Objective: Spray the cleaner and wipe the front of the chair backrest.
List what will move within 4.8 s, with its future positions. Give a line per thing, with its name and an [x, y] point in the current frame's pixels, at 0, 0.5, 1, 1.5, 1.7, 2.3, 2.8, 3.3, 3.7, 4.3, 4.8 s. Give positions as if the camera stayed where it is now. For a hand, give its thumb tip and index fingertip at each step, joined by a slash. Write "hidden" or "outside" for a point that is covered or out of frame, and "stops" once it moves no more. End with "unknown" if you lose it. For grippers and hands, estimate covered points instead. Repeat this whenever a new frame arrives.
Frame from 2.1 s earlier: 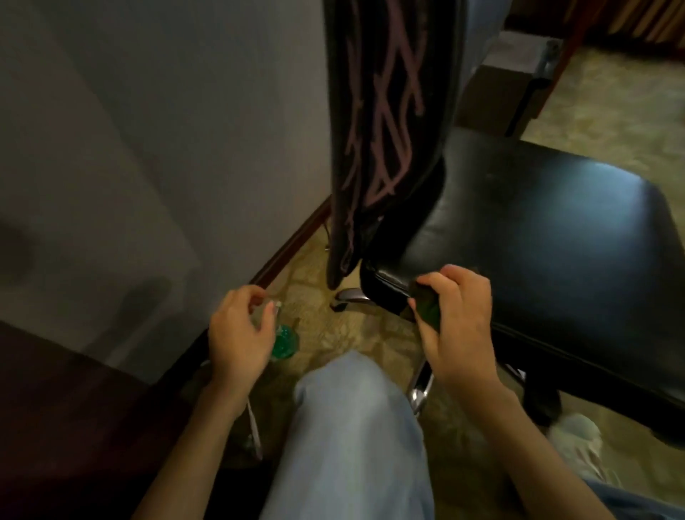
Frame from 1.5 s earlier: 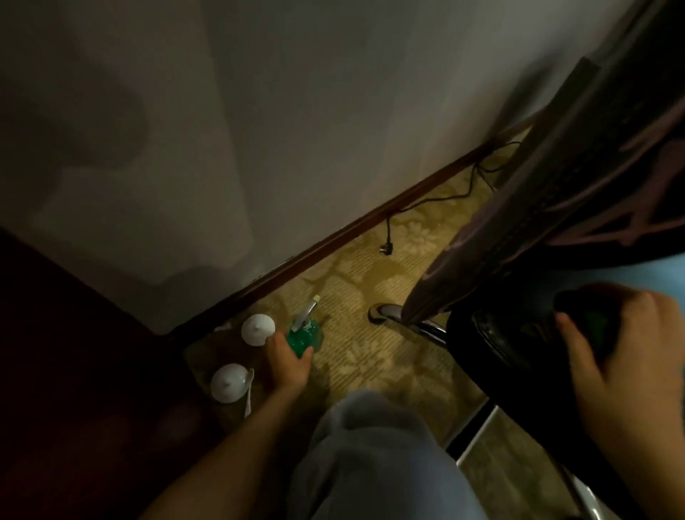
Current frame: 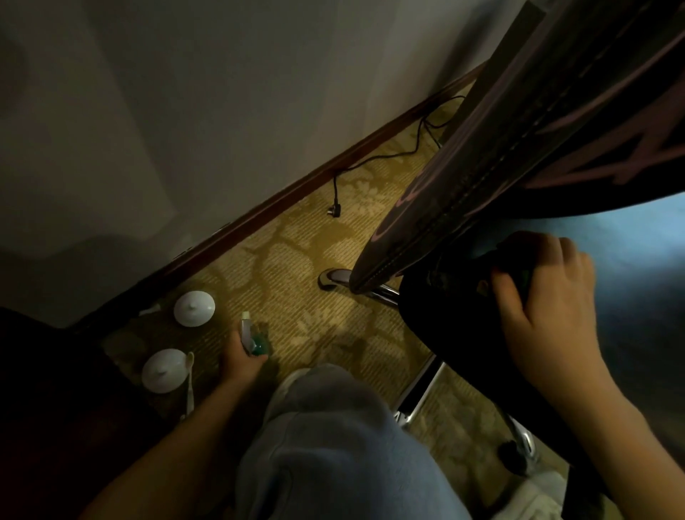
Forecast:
green spray bottle with grey trigger head: [255, 341] [273, 349] [328, 442] hidden hidden hidden hidden hidden hidden hidden hidden
dark green cleaning cloth: [516, 268] [512, 267] [671, 315] hidden hidden hidden hidden hidden hidden hidden hidden
left hand: [268, 357]/[238, 322] [286, 359]/[283, 347] [376, 388]/[359, 375] unknown
right hand: [493, 265]/[499, 237] [495, 261]/[507, 232] [643, 300]/[660, 263] unknown

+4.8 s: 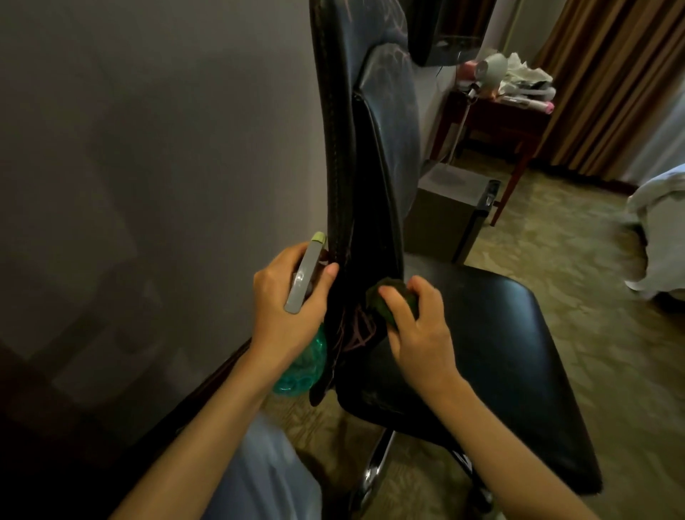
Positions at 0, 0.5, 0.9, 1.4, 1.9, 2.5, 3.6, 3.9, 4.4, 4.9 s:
green spray bottle with grey trigger head: [300, 338] [293, 360] [301, 370] [294, 376] [295, 378] [295, 382] [298, 388] [299, 390] stops
dark green cleaning cloth: [391, 302] [412, 266] [383, 338] [396, 288] [377, 324] [387, 244] [391, 252] [376, 218] [389, 260] [360, 291]
left hand: [333, 259]/[326, 252] [332, 288]/[324, 279] [332, 304]/[325, 295] [326, 312]/[324, 303] [327, 314]/[324, 303] [330, 315]/[327, 303] [333, 321]/[331, 310] [335, 322]/[333, 313] [334, 323]/[333, 318] [334, 323]/[333, 310]
right hand: [391, 311]/[387, 284] [406, 275]/[417, 241] [377, 344]/[383, 323] [397, 298]/[401, 268] [382, 328]/[378, 308] [395, 254]/[389, 218] [389, 267]/[391, 228] [383, 237]/[375, 199] [395, 275]/[395, 234] [369, 300]/[365, 271]

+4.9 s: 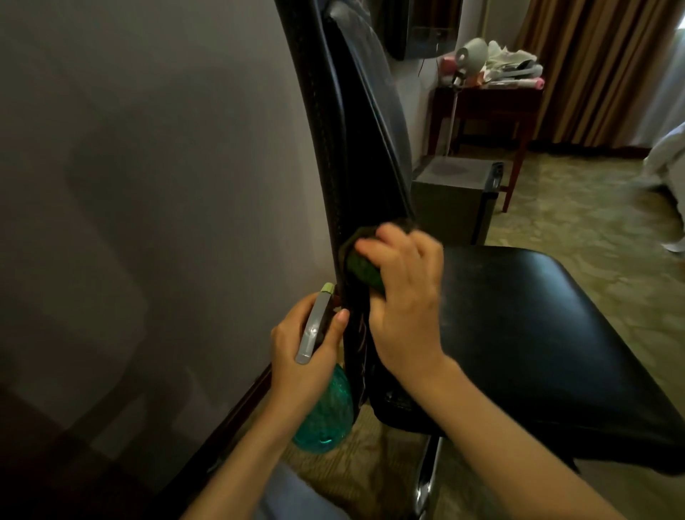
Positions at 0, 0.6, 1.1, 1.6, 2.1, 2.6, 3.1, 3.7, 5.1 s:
green spray bottle with grey trigger head: [321, 389] [311, 402] [317, 396] [324, 408] [322, 402] [321, 401] [323, 423] [321, 424] [272, 295]
dark green cleaning cloth: [366, 261] [365, 195] [366, 363] [386, 339] [356, 401] [345, 432] [361, 340] [365, 390] [404, 106]
left hand: [345, 308]/[342, 295] [340, 326]/[339, 314] [332, 335]/[340, 317] [335, 352]/[345, 335] [333, 349]/[340, 343] [330, 347]/[339, 342] [333, 373]/[340, 354] [330, 372]/[336, 359] [288, 177]/[302, 160]
right hand: [379, 271]/[367, 235] [383, 215]/[360, 168] [374, 373]/[362, 348] [392, 343]/[387, 316] [350, 405]/[352, 383] [353, 448]/[344, 414] [362, 342]/[367, 321] [365, 406]/[366, 377] [392, 113]/[388, 62]

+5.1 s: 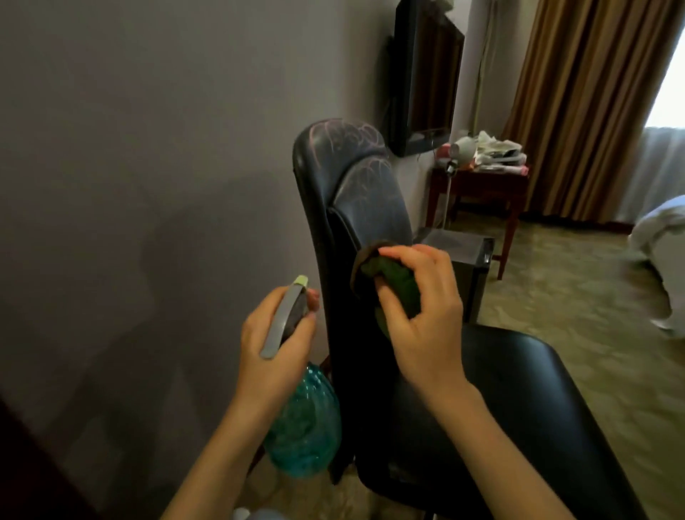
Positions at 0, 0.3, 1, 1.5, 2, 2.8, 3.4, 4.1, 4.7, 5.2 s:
green spray bottle with grey trigger head: [299, 395] [287, 315] [295, 300] [295, 303] [293, 300] [372, 230] [266, 260] [287, 237] [286, 255] [288, 253]
dark green cleaning cloth: [390, 279] [345, 184] [337, 123] [309, 132] [371, 122] [559, 89] [367, 122] [347, 115] [325, 146] [364, 130]
left hand: [313, 309]/[323, 301] [303, 235]/[314, 228] [308, 226]/[318, 218] [306, 225]/[315, 211] [300, 226]/[311, 213] [377, 130]/[381, 144] [283, 161]/[284, 172] [311, 163]/[306, 160] [308, 167]/[302, 164] [309, 167]/[304, 167]
right hand: [382, 283]/[381, 251] [335, 178]/[337, 156] [326, 118]/[327, 117] [299, 120]/[298, 118] [359, 111]/[357, 111] [551, 70]/[547, 66] [348, 105]/[344, 106] [336, 108]/[340, 111] [313, 139]/[309, 132] [358, 121]/[360, 121]

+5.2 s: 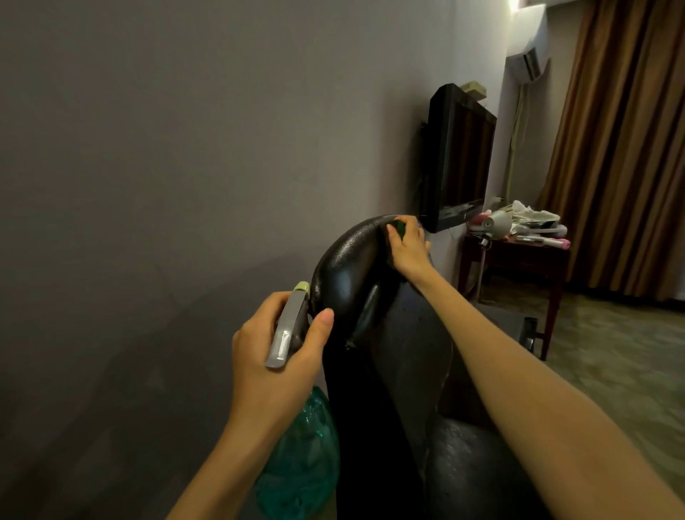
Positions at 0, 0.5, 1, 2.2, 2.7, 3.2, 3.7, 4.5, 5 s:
green spray bottle with grey trigger head: [295, 423] [294, 437] [298, 428] [299, 452] [302, 454] [301, 455] [309, 468] outside [328, 503]
dark green cleaning cloth: [396, 232] [381, 301] [409, 251] [417, 294] [399, 338] [432, 330] [410, 366] [427, 452] [424, 357]
left hand: [330, 309]/[325, 306] [328, 314]/[324, 307] [329, 311]/[327, 306] [332, 336]/[329, 331] [332, 336]/[329, 331] [330, 337]/[329, 334] [337, 345]/[335, 344] [341, 413]/[342, 408] [347, 413]/[338, 395]
right hand: [391, 224]/[392, 221] [376, 298]/[377, 295] [405, 251]/[405, 245] [407, 284]/[405, 280] [389, 330]/[387, 322] [423, 318]/[419, 313] [401, 359]/[397, 348] [412, 447]/[407, 437] [418, 354]/[419, 347]

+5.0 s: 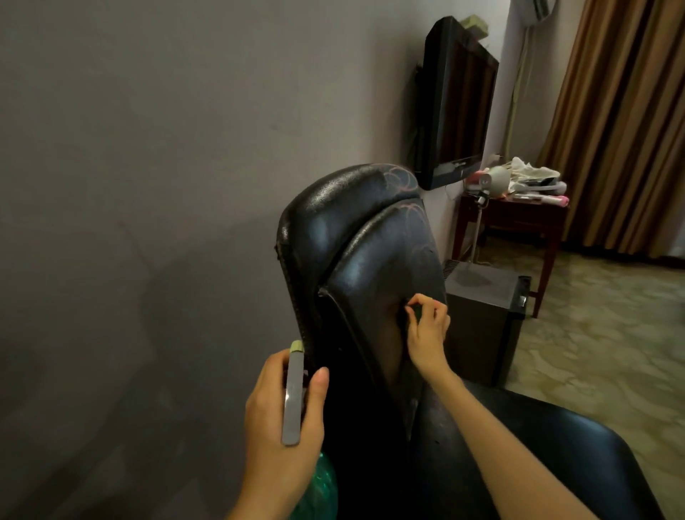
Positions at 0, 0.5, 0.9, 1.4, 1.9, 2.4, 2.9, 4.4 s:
green spray bottle with grey trigger head: [304, 461] outside [316, 511] outside outside outside outside outside
dark green cleaning cloth: [414, 314] [441, 422] [408, 378] [443, 364] [409, 430] [378, 331] [406, 488] outside
left hand: [325, 370]/[317, 351] [324, 402]/[320, 388] [332, 426]/[324, 404] [336, 423]/[332, 411] [333, 418]/[331, 419] [330, 418]/[327, 413] [329, 415]/[326, 413] [336, 459]/[330, 454]
right hand: [408, 311]/[409, 304] [425, 416]/[423, 407] [400, 374]/[400, 364] [431, 352]/[430, 349] [397, 426]/[396, 413] [367, 328]/[359, 310] [398, 482]/[398, 465] outside/[370, 505]

